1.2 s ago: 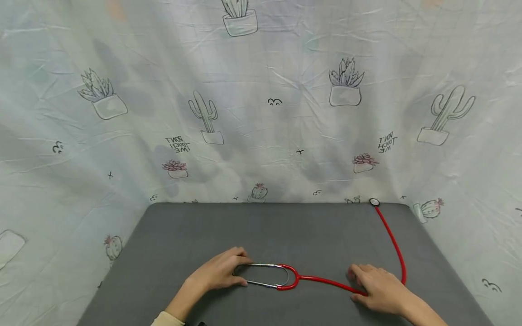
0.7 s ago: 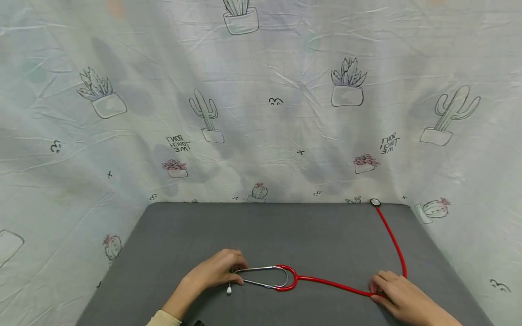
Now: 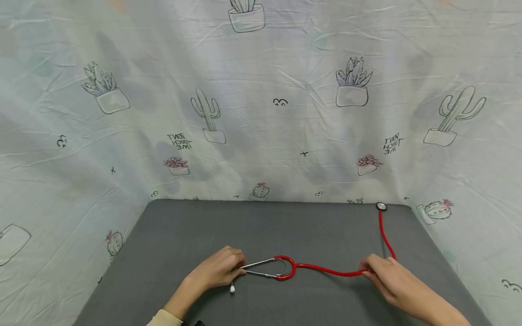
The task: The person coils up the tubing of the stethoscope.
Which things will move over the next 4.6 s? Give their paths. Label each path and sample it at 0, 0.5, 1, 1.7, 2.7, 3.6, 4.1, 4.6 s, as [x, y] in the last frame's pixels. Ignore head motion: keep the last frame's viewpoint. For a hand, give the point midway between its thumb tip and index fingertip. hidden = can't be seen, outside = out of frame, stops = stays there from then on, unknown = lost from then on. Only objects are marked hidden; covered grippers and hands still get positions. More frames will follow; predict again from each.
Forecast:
red stethoscope: [296, 265] [299, 269] [305, 279] [305, 264] [298, 251] [284, 225] [277, 218] [269, 216]
left hand: [242, 273] [245, 271] [256, 273] [264, 272] [264, 269] [259, 254] [256, 248] [250, 246]
right hand: [359, 276] [330, 256] [286, 248] [267, 235] [265, 272] [274, 288] [275, 283] [277, 288]

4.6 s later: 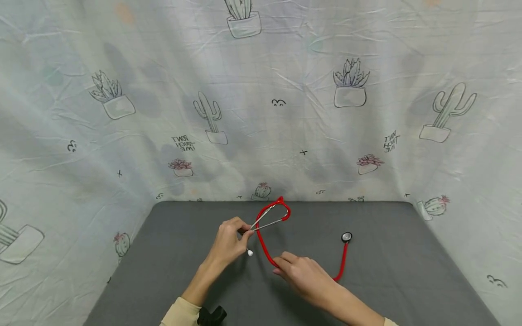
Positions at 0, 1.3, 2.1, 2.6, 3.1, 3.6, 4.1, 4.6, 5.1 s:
red stethoscope: [268, 208] [273, 225] [290, 252] [291, 258] [291, 258] [287, 249] [280, 231] [273, 233] [264, 230]
left hand: [249, 235] [249, 244] [265, 268] [268, 273] [267, 274] [262, 264] [256, 249] [251, 243] [246, 239]
right hand: [271, 273] [286, 247] [284, 212] [287, 208] [288, 216] [289, 226] [291, 235] [289, 245] [283, 262]

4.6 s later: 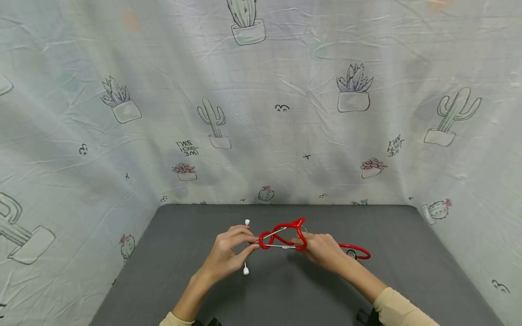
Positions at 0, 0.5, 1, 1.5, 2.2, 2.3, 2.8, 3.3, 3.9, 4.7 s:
red stethoscope: [277, 237] [269, 234] [264, 232] [261, 230] [259, 231] [260, 232] [257, 237] [262, 244] [286, 256] [298, 265]
left hand: [256, 248] [250, 243] [248, 243] [245, 240] [244, 239] [244, 240] [242, 245] [248, 252] [266, 266] [279, 276]
right hand: [293, 249] [288, 266] [284, 283] [282, 284] [286, 287] [287, 290] [293, 297] [299, 287] [297, 238] [297, 218]

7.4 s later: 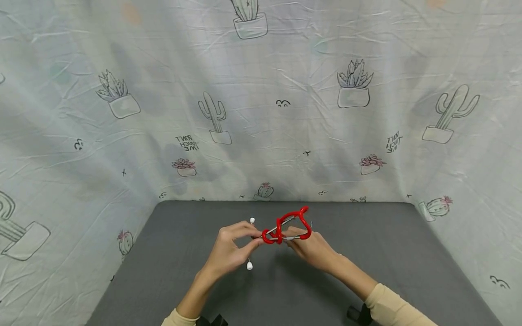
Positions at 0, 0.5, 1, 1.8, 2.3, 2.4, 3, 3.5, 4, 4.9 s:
red stethoscope: [281, 231] [275, 223] [271, 220] [268, 216] [264, 216] [264, 216] [261, 217] [254, 216] [260, 221] [273, 236]
left hand: [262, 243] [258, 236] [254, 234] [253, 229] [248, 228] [248, 228] [245, 229] [238, 228] [242, 234] [252, 246]
right hand: [279, 243] [275, 250] [270, 256] [269, 261] [275, 272] [275, 274] [278, 283] [283, 293] [286, 272] [286, 225]

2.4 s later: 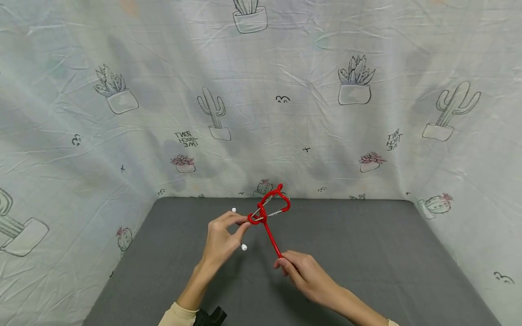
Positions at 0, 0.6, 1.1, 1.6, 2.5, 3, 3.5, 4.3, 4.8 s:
red stethoscope: [263, 213] [260, 214] [254, 213] [259, 218] [272, 233] [274, 232] [279, 242] [278, 248] [276, 239]
left hand: [247, 225] [244, 226] [237, 224] [242, 230] [251, 243] [251, 244] [256, 252] [254, 257] [254, 249]
right hand: [274, 270] [277, 279] [282, 290] [285, 268] [285, 222] [288, 201] [284, 204] [278, 224] [279, 229]

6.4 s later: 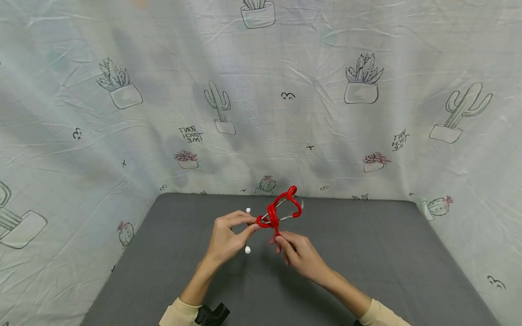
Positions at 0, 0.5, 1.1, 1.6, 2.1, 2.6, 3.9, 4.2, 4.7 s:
red stethoscope: [275, 215] [272, 212] [267, 209] [266, 211] [269, 213] [267, 213] [276, 228] [278, 231] [278, 232]
left hand: [257, 228] [255, 226] [252, 221] [251, 222] [253, 225] [251, 224] [257, 237] [260, 241] [260, 242]
right hand: [270, 244] [269, 247] [265, 256] [264, 264] [265, 264] [269, 253] [284, 239] [285, 231] [289, 223]

